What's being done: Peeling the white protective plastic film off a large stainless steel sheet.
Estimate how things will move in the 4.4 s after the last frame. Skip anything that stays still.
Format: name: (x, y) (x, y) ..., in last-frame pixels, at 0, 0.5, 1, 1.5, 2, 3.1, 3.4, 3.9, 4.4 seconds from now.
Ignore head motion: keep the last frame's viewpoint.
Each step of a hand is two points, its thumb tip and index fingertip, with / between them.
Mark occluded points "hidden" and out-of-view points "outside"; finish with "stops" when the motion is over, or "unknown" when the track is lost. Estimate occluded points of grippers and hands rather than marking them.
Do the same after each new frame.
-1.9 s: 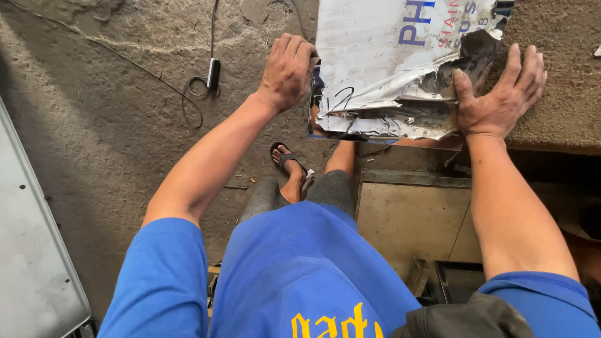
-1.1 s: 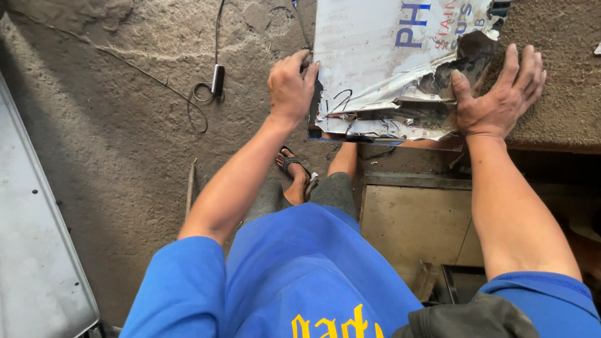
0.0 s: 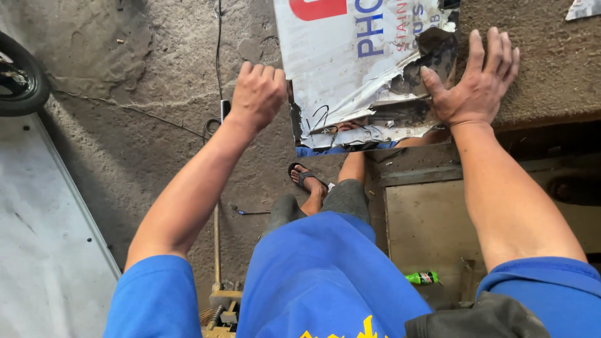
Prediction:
white printed protective film: (355, 56) (352, 47) (355, 28) (350, 34) (352, 36) (350, 50) (349, 53) (351, 47) (351, 47)
left hand: (272, 78)/(272, 90) (294, 89)/(286, 68) (280, 92)/(289, 88) (271, 68)/(276, 74) (277, 72)/(273, 61) (276, 71)/(281, 76) (278, 66)/(278, 71) (288, 73)/(288, 84) (279, 75)/(281, 88)

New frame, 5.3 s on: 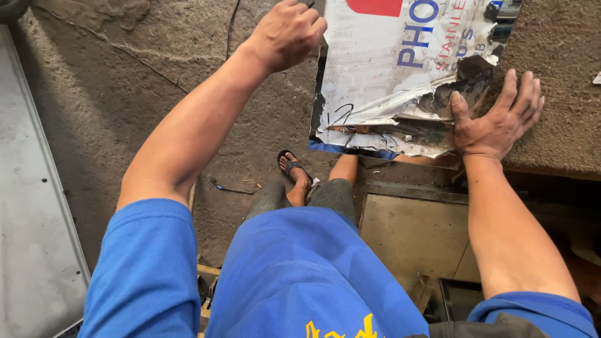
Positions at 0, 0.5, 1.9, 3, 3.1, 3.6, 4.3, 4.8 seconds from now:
left hand: (313, 27)/(308, 36) (313, 7)/(312, 5) outside (322, 28)/(320, 33) (321, 29)/(320, 33) (325, 34)/(322, 45) (333, 50)/(323, 47) (316, 44)/(319, 49)

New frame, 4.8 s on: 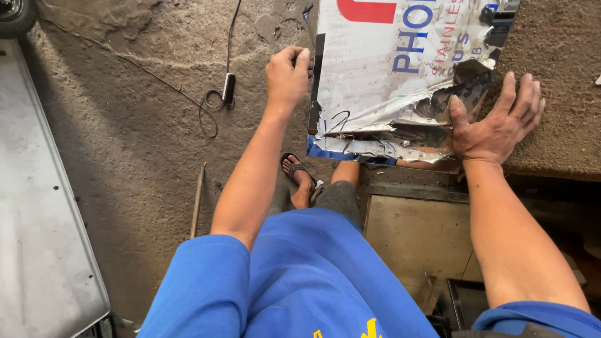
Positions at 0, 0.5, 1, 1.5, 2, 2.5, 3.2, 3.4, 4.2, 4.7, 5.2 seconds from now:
white printed protective film: (388, 60) (387, 59) (388, 57) (390, 47) (389, 46) (390, 46) (390, 49) (389, 49) (387, 46) (383, 53) (385, 53)
left hand: (307, 52)/(310, 57) (313, 53)/(307, 57) (292, 95)/(295, 81) (307, 125)/(308, 122) (305, 101)/(308, 102) (302, 114)/(312, 106) (306, 116)/(311, 106) (304, 116)/(309, 115) (311, 109)/(308, 119) (297, 111)/(295, 113) (305, 103)/(306, 100)

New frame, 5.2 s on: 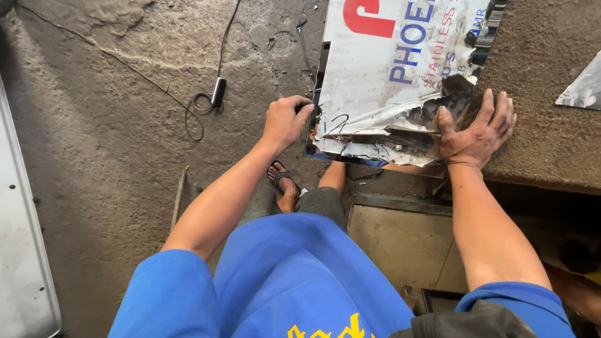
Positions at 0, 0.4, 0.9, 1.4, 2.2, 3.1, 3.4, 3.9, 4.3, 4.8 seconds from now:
left hand: (311, 106)/(312, 104) (303, 73)/(292, 89) (325, 44)/(325, 42) (322, 36)/(323, 41) (326, 38)/(324, 44) (316, 34)/(318, 26) (330, 45)/(332, 37) (331, 47)/(329, 44) stops

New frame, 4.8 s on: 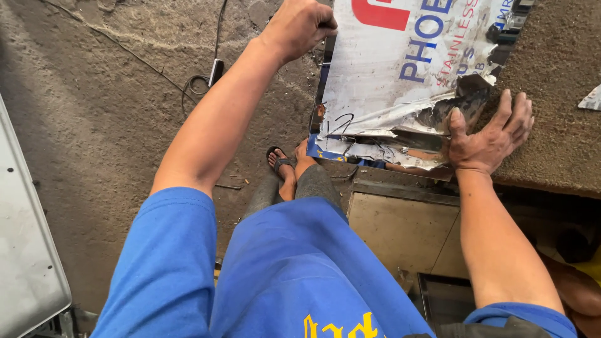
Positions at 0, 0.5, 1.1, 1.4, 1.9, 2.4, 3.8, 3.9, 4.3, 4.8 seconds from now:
left hand: (336, 35)/(334, 30) (337, 33)/(334, 34) (321, 16)/(322, 22) (314, 47)/(314, 48) (336, 39)/(340, 37) (335, 37)/(339, 39) (337, 39)/(339, 38) (337, 46)/(339, 40) (338, 39)/(341, 39) (336, 41)/(340, 38)

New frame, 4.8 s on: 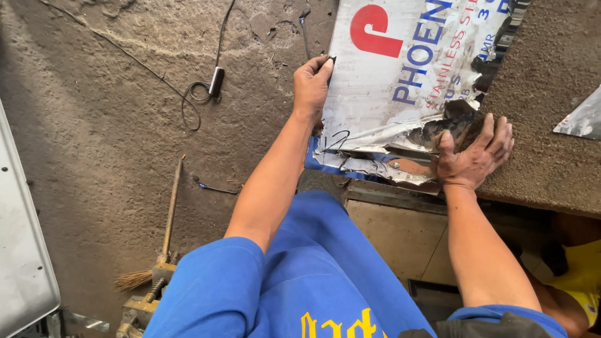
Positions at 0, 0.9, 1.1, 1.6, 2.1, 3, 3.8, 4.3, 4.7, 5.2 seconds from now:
white printed protective film: (393, 83) (394, 80) (394, 81) (386, 90) (384, 94) (385, 87) (431, 4) (397, 72) (386, 81) (384, 84)
left hand: (333, 61)/(336, 58) (322, 63)/(330, 46) (324, 70)/(323, 71) (317, 57)/(313, 65) (331, 60)/(311, 65) (323, 62)/(310, 63) (346, 64)/(327, 69) (323, 46)/(326, 43) (328, 63)/(327, 58) (327, 63)/(328, 59)

